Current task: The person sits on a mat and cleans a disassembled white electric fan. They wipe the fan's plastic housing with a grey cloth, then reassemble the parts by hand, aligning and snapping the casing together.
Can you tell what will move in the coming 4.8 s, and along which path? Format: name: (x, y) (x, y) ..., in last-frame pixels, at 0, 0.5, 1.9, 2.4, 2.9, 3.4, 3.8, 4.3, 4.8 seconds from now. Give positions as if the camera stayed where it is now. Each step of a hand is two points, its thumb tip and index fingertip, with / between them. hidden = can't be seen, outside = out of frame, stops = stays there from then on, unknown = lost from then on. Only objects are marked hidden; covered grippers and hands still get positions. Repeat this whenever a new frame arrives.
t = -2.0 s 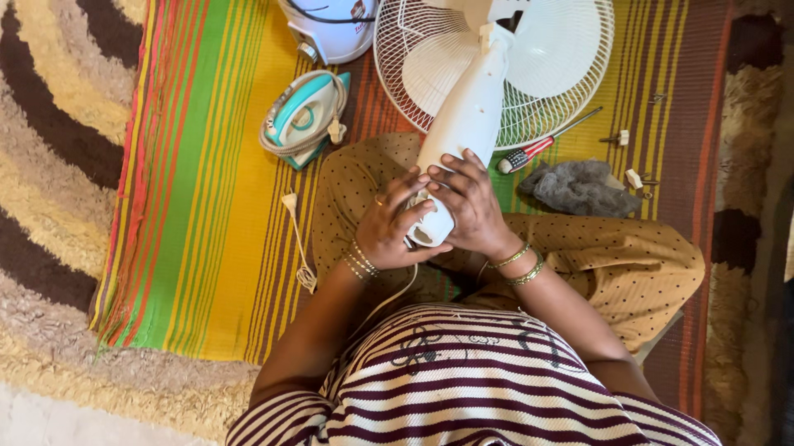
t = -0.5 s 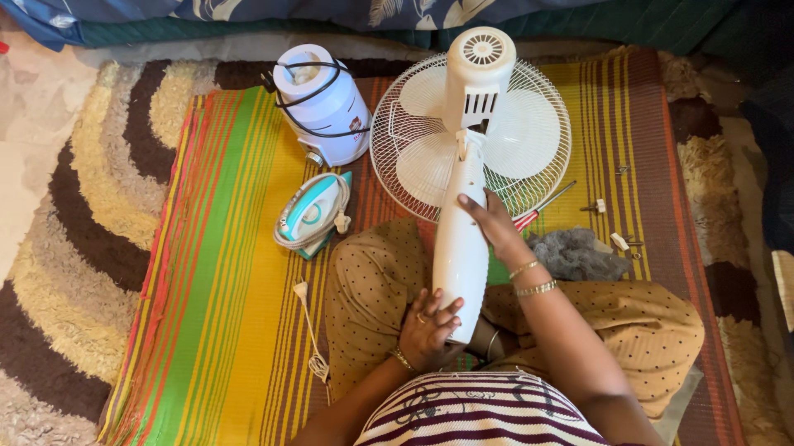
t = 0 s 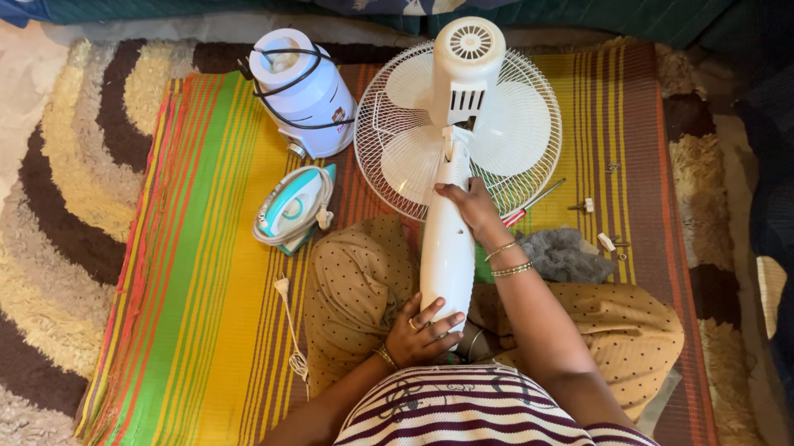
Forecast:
left hand: (454, 342)/(455, 334) (461, 346)/(464, 337) (470, 311)/(473, 290) (459, 305)/(468, 290) (459, 318)/(465, 314) (421, 264)/(419, 235) (412, 257)/(438, 253) (423, 259)/(451, 257) (427, 266)/(458, 262)
right hand: (439, 186)/(456, 186) (445, 190)/(461, 186) (497, 228)/(470, 217) (488, 243)/(465, 235) (456, 256)/(466, 244) (454, 256)/(467, 238) (442, 260)/(479, 238) (566, 240)/(578, 223) (591, 258)/(607, 262)

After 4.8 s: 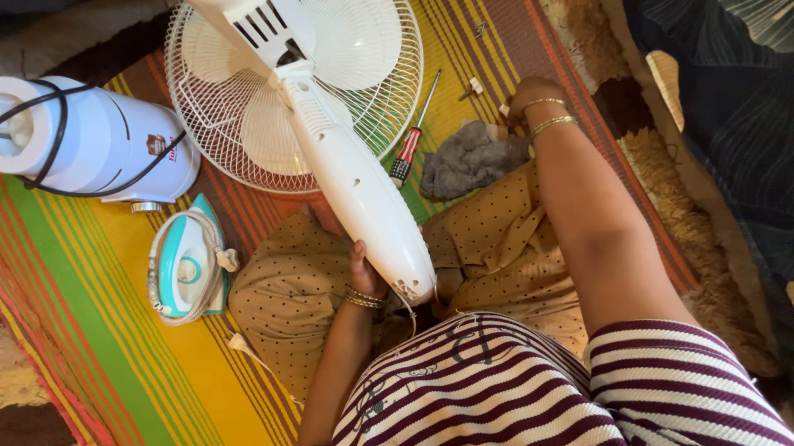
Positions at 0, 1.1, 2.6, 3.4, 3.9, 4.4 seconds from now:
white electric fan with stand column: (308, 105) (359, 97) (322, 94) (326, 105) stops
long metal bolt: hidden hidden (530, 94) (367, 57) (314, 85) (309, 83)
left hand: (359, 245)/(390, 215) (397, 218)/(411, 211) (379, 230)/(401, 219) (386, 232)/(400, 226) (383, 243)/(409, 226) (383, 243)/(412, 228)
right hand: (513, 124)/(529, 119) (570, 81)/(584, 76) (544, 91)/(549, 97) (382, 57)/(373, 52) (325, 89)/(319, 82) (318, 85)/(317, 74)

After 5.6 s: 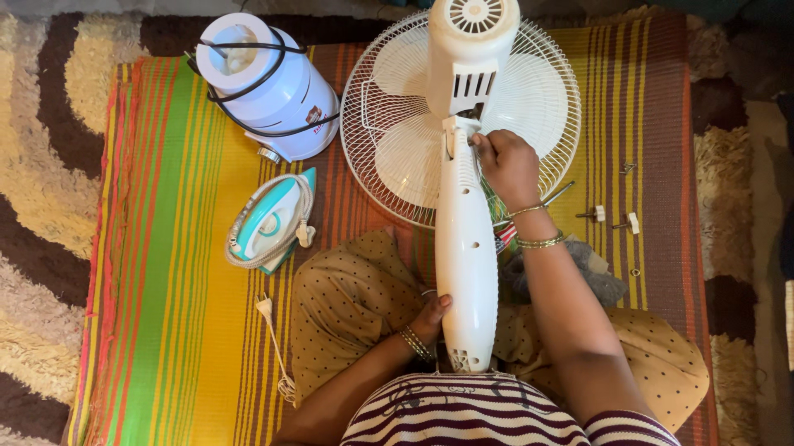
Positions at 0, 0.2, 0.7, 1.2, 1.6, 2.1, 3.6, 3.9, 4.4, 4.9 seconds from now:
white electric fan with stand column: (463, 155) (464, 153) (464, 152) (464, 151) (452, 146) (442, 138) (433, 136) (433, 135) (446, 134) (435, 136)
long metal bolt: (473, 141) (473, 141) (472, 139) (472, 137) (472, 135) (473, 132) (457, 134) (456, 132) hidden hidden
left hand: (451, 294)/(473, 300) (451, 297)/(469, 300) (455, 299)/(475, 297) (453, 299)/(481, 300) (412, 295)/(440, 290) (312, 217)/(346, 221) (298, 209)/(323, 222) (299, 214)/(323, 227) (305, 217)/(331, 228) (296, 208)/(328, 213)
right hand: (476, 137)/(489, 152) (473, 143)/(482, 143) (477, 145)/(475, 137) (478, 143)/(475, 137) (466, 141)/(468, 136) (475, 140)/(485, 133) (459, 146)/(467, 141) (457, 140)/(465, 134) (459, 130)/(466, 128) (442, 121)/(454, 135)

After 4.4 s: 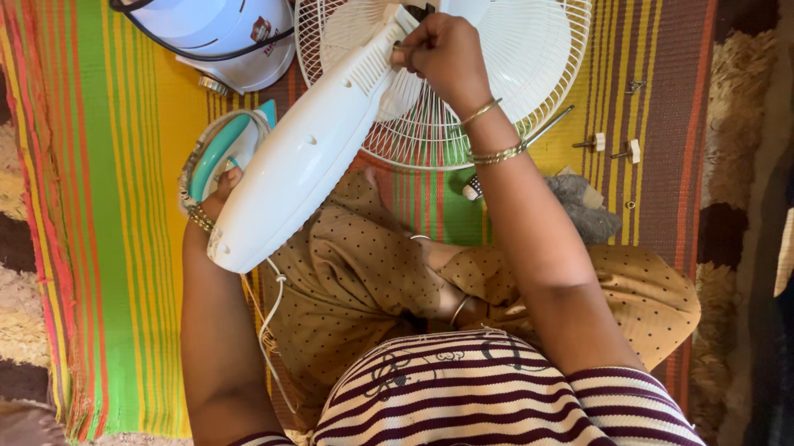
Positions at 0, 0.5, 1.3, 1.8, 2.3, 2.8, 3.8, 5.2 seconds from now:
white electric fan with stand column: (387, 55) (373, 58) (360, 53) (362, 64) (361, 55) (381, 44) (400, 78) (400, 77)
left hand: (231, 161)/(267, 171) (217, 151)/(260, 155) (206, 149)/(257, 146) (212, 140)/(263, 139) (230, 150)/(272, 158) (257, 149)/(285, 143) (403, 228)/(409, 208) (369, 89)/(366, 59)
right hand: (397, 51)/(407, 48) (376, 38)/(393, 57) (361, 35)/(371, 54) (368, 41)/(374, 80) (370, 39)/(361, 46) (391, 34)/(383, 38) (357, 98)/(424, 55) (371, 97)/(420, 55)

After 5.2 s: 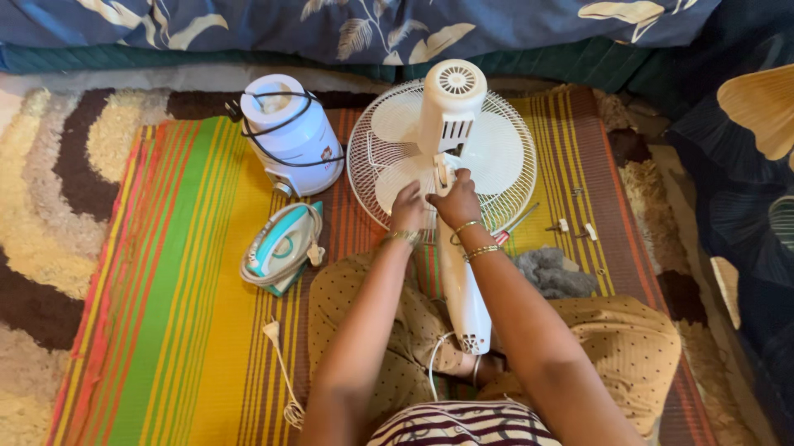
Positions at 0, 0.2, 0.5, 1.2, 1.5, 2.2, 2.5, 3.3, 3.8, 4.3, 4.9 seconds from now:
left hand: (419, 200)/(417, 183) (431, 179)/(434, 167) (431, 186)/(432, 182) (431, 185)/(433, 184) (431, 191)/(432, 187) (424, 188)/(424, 189) (420, 186)/(416, 184) (417, 191)/(414, 187) (424, 193)/(429, 180) stops
right hand: (428, 198)/(460, 173) (430, 197)/(458, 176) (430, 204)/(460, 176) (430, 201)/(457, 178) (490, 206)/(508, 185) (575, 266)/(591, 267) (554, 220)/(560, 216) (442, 189)/(463, 169) (426, 199)/(454, 179) stops

